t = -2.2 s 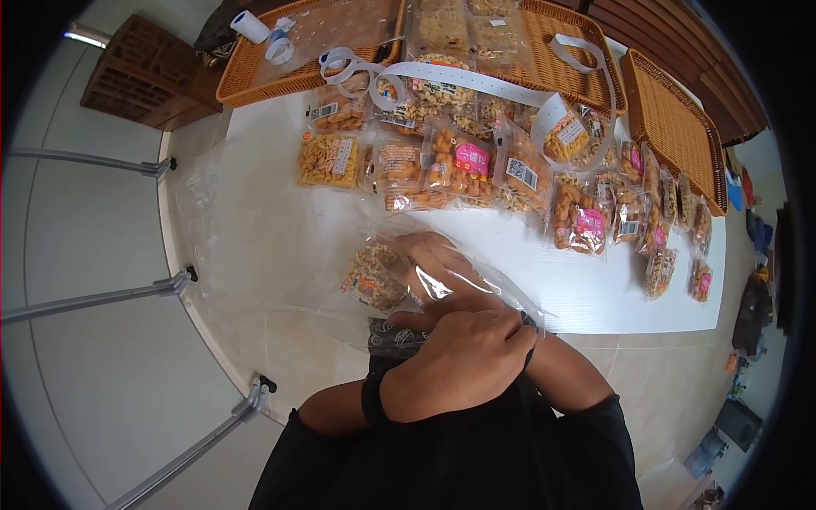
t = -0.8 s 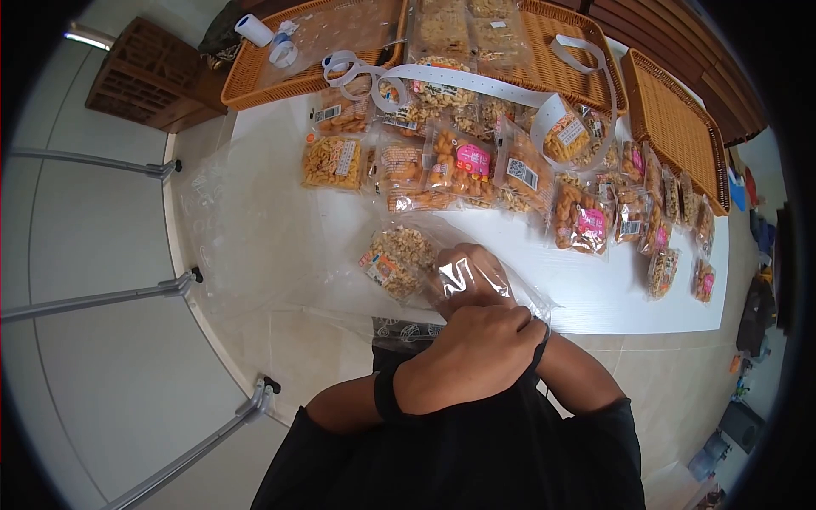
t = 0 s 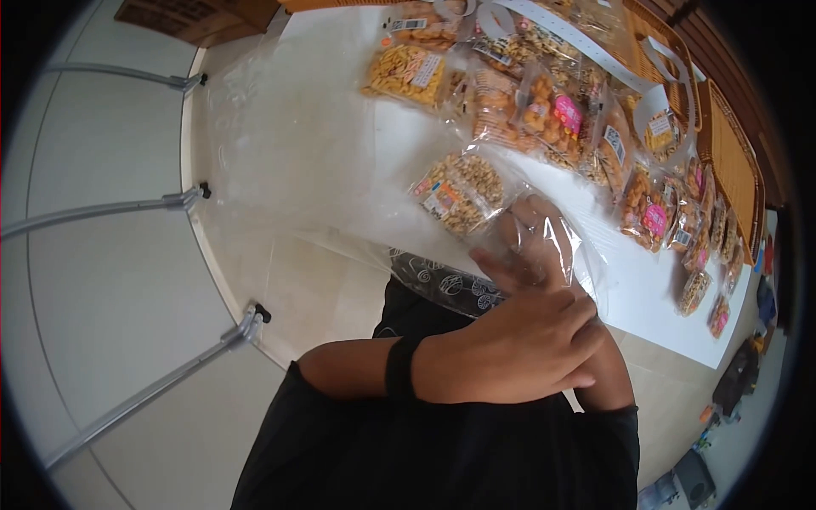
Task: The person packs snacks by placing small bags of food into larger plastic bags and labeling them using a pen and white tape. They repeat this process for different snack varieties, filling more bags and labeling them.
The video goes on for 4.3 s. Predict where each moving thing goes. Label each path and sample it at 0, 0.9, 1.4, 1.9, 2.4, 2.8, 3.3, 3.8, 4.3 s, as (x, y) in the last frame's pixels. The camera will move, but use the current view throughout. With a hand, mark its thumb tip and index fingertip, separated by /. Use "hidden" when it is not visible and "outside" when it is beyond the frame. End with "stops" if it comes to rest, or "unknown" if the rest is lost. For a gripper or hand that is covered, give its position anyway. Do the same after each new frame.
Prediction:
large clear printed plastic bag: (491, 242) (495, 265) (477, 262) (470, 264) (474, 246) (468, 254) (463, 254) (502, 257) (518, 263)
round nut cake packet: (462, 194) (458, 210) (438, 197) (429, 205) (417, 187) (422, 183) (416, 183) (448, 178) (448, 178)
left hand: (586, 372)/(588, 333) (449, 301)/(450, 324) (442, 322)/(447, 337) (443, 335)/(453, 343) (447, 325)/(450, 323) (445, 329)/(457, 320) (445, 330)/(458, 320) (473, 332)/(487, 296) (470, 357)/(482, 304)
right hand: (477, 257)/(506, 218) (495, 290)/(492, 278) (465, 286)/(457, 246) (478, 290)/(468, 268) (460, 276)/(441, 246) (464, 246)/(467, 212) (474, 238)/(469, 202) (584, 312)/(577, 290) (659, 343)/(661, 335)

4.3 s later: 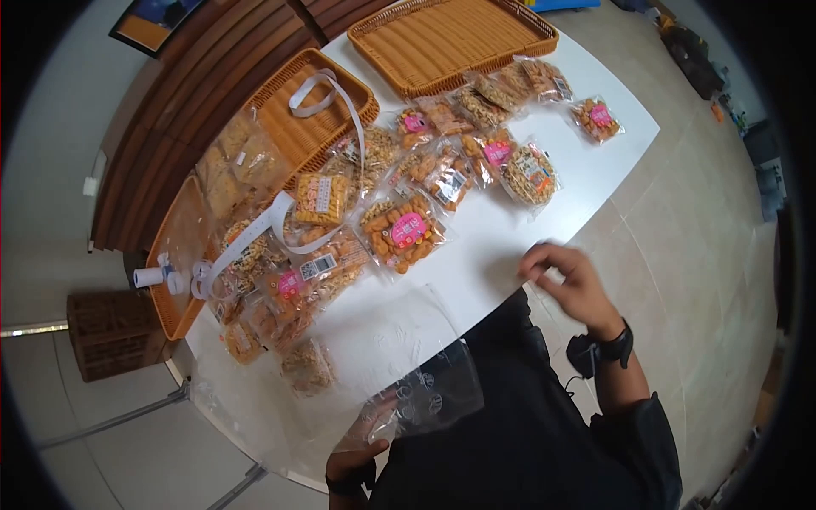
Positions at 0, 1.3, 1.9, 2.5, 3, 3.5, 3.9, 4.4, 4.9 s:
round nut cake packet: (529, 176) (540, 184) (566, 211) (566, 211) (566, 211) (566, 211) (539, 229) (499, 223) hidden
round nut cake packet: (500, 91) (500, 91) (500, 91) (516, 61) (594, 151) (571, 198) (551, 207) (506, 198) (497, 224)
left hand: (392, 445)/(394, 402) (383, 448)/(383, 448) (383, 457)/(363, 454) (362, 438)/(355, 443) (365, 439)/(357, 444) (363, 440)/(352, 443) (386, 436)/(370, 435) (380, 439)/(362, 429) (388, 350)/(418, 324)
right hand: (528, 275)/(522, 268) (557, 214)/(535, 148) (514, 122)/(507, 77) (537, 66)/(524, 64) (612, 136)/(595, 129) (580, 198)/(597, 183) (554, 211)/(571, 189) (509, 194)/(516, 168) (502, 250)/(516, 187)

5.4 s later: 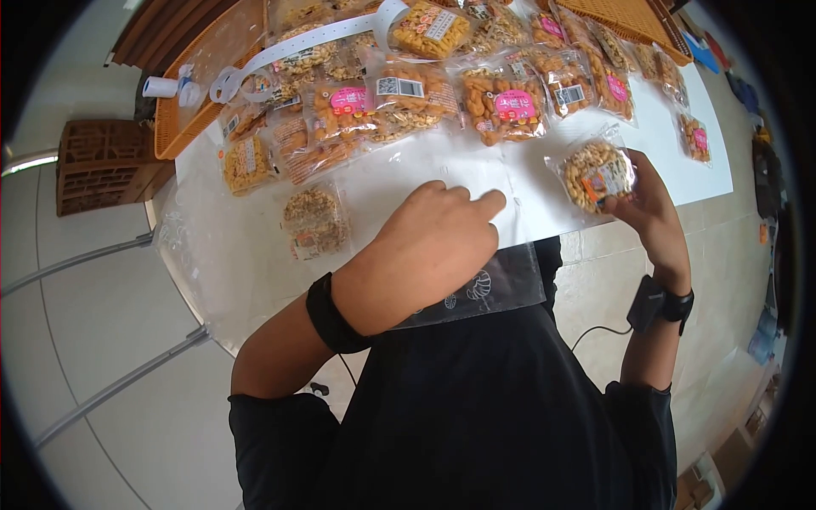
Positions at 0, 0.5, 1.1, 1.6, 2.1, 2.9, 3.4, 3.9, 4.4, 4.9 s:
large clear printed plastic bag: (414, 229) (407, 228) (408, 224) (403, 218) (387, 235) (364, 258) (379, 250) (379, 271) (382, 269) (366, 259)
round nut cake packet: (598, 176) (579, 204) (588, 210) (589, 221) (558, 188) (449, 234) (447, 250) (487, 251) (400, 308) (373, 276)
left hand: (457, 246)/(469, 238) (475, 267)/(484, 259) (510, 288)/(506, 282) (498, 276)/(491, 270) (477, 292)/(466, 278) (470, 315)/(474, 261) (299, 311)/(307, 298) (313, 326)/(318, 308) (317, 331)/(322, 298) (318, 320)/(326, 290)
right hand: (602, 200)/(607, 151) (590, 236)/(589, 161) (601, 229)/(606, 159) (605, 236)/(602, 169) (569, 196)/(569, 148) (471, 235)/(452, 188) (463, 252)/(432, 190) (498, 262)/(465, 187) (413, 313)/(397, 233) (376, 279)/(378, 212)

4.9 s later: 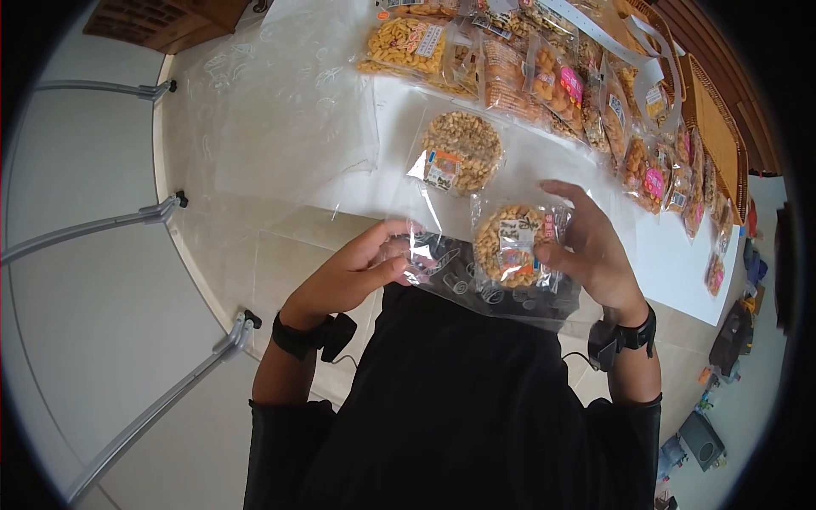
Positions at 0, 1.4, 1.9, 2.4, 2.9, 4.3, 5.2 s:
large clear printed plastic bag: (495, 223) (489, 210) (492, 208) (492, 205) (490, 205) (486, 201) (502, 200)
round nut cake packet: (515, 246) (474, 238) (459, 240) (453, 239) (437, 230) (407, 216) (419, 210)
left hand: (402, 260)/(417, 229) (351, 213)/(409, 231) (359, 216)/(413, 232) (350, 214)/(412, 227) (351, 213)/(409, 217) (348, 221)/(391, 217) (368, 242)/(385, 227)
right hand: (530, 253)/(538, 189) (504, 222)/(514, 197) (494, 221)/(492, 204) (494, 224)/(497, 188) (497, 238)/(523, 245) (482, 262)/(455, 240) (482, 265)/(459, 235)

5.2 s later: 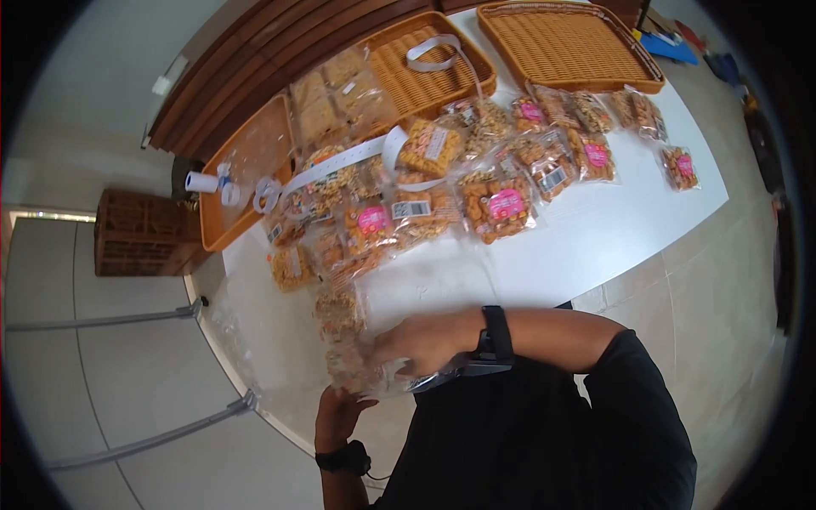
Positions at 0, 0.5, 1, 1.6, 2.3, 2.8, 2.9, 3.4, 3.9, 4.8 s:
large clear printed plastic bag: (408, 319) (408, 319) (412, 314) (423, 316) (459, 311) (460, 320) (459, 321) (459, 311) (452, 315) (443, 320)
round nut cake packet: (352, 363) (357, 364) (363, 367) (392, 358) (398, 361) stops
fried twist packet with pink label: (497, 205) (497, 205) (497, 205) (497, 205) (497, 205) (497, 205) (497, 205) (528, 217) (545, 179) (589, 257)
fried twist packet with barcode: (546, 168) (546, 168) (546, 168) (546, 168) (546, 168) (546, 168) (546, 168) (546, 168) (558, 198) (578, 258)
left hand: (336, 394)/(353, 376) (331, 390)/(345, 384) (352, 391)/(363, 370) (388, 387)/(372, 381) (363, 348)/(359, 347) (375, 343)/(360, 352) (376, 343)/(359, 350) (379, 343)/(363, 339) (379, 347)/(362, 342) (383, 348)/(366, 349)
right hand: (398, 378)/(375, 368) (401, 377)/(383, 363) (434, 326)/(422, 316) (484, 300)/(474, 295) (561, 265)/(549, 259) (575, 236)/(562, 201) (556, 240)/(527, 200) (541, 237)/(516, 164) (548, 166)/(519, 147) (578, 274)/(554, 222)

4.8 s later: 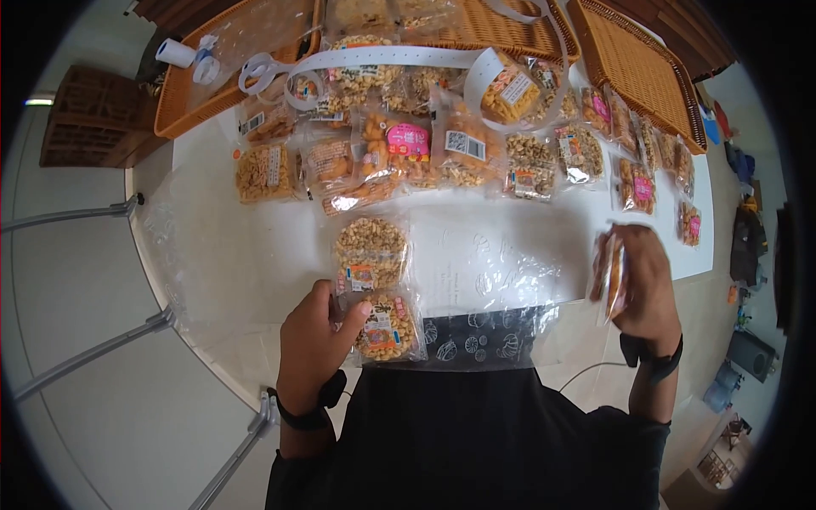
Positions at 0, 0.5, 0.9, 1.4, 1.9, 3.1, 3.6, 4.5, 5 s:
fried twist packet with pink label: (615, 273) (493, 293) (459, 254) (466, 257) (454, 237) stops
right hand: (604, 286)/(610, 230) (494, 303)/(485, 246) (466, 283)/(460, 218) (507, 315)/(503, 305) (493, 303)/(475, 271) (513, 303)/(493, 286) (516, 302)/(501, 283) stops

